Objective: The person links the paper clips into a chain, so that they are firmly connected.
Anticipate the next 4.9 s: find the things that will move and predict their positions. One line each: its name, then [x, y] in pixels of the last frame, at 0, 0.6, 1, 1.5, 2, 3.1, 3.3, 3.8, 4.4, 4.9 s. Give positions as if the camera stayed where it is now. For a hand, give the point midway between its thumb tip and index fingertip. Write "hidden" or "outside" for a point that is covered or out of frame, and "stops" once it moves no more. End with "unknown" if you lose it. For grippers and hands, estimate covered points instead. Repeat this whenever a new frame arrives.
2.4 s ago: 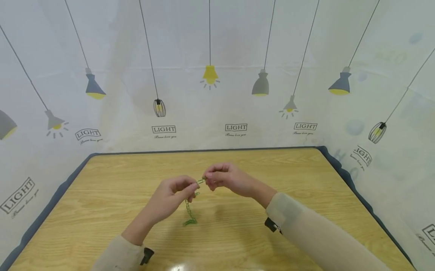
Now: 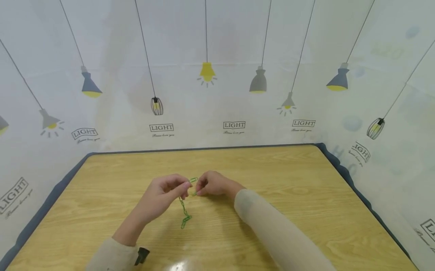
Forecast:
green paper clip chain: [184, 206] [184, 207] [185, 206] [192, 206] stops
single green paper clip: [195, 194] [200, 186] [207, 166] [204, 179] [206, 179] [209, 181] [210, 179] [209, 180] [209, 181] [212, 175]
left hand: [192, 184] [193, 184] [197, 183] [203, 184] [207, 185] stops
right hand: [199, 190] [205, 185] [211, 165] [209, 171] [211, 173] [213, 176] [213, 175] [213, 175] [214, 175] [218, 169]

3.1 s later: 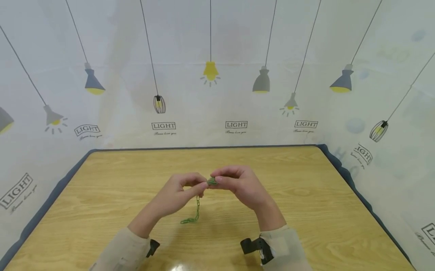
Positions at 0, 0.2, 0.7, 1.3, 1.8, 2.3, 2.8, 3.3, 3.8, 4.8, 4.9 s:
green paper clip chain: [198, 205] [198, 205] [197, 205] [196, 205] [196, 204] [193, 199] [210, 180] [220, 177] [225, 173] [215, 165] [215, 166]
left hand: [209, 184] [209, 184] [208, 183] [207, 182] [208, 182] [207, 184] [202, 186] [195, 187] [189, 183] [172, 168] [171, 167]
right hand: [215, 175] [215, 174] [215, 174] [216, 175] [219, 169] [228, 164] [246, 160] [264, 156] [270, 154] stops

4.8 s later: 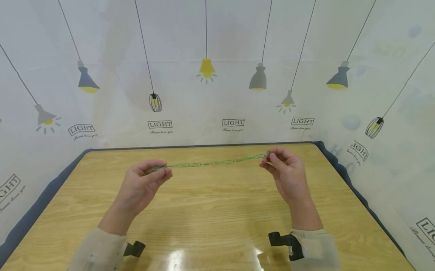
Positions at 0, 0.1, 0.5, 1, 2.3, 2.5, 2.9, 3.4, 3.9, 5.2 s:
green paper clip chain: [213, 163] [212, 163] [214, 177] [216, 193] [219, 193] [218, 197] [218, 195] [218, 197] [218, 194] [221, 193]
left hand: [168, 166] [167, 165] [179, 167] [209, 169] [219, 170] [219, 170] [219, 169] [220, 168] [219, 167] [214, 182]
right hand: [266, 152] [265, 151] [257, 154] [243, 160] [228, 165] [229, 164] [229, 165] [225, 169] [225, 170] [229, 179]

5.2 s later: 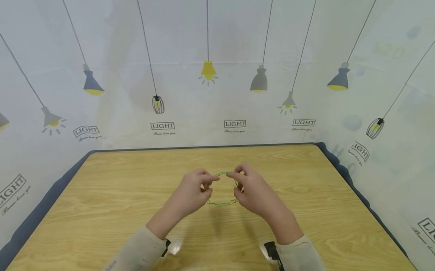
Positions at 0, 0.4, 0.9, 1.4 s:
green paper clip chain: [222, 193] [221, 198] [214, 201] [215, 201]
left hand: [216, 182] [213, 190] [211, 201] [210, 195]
right hand: [231, 179] [227, 191] [224, 199] [225, 197]

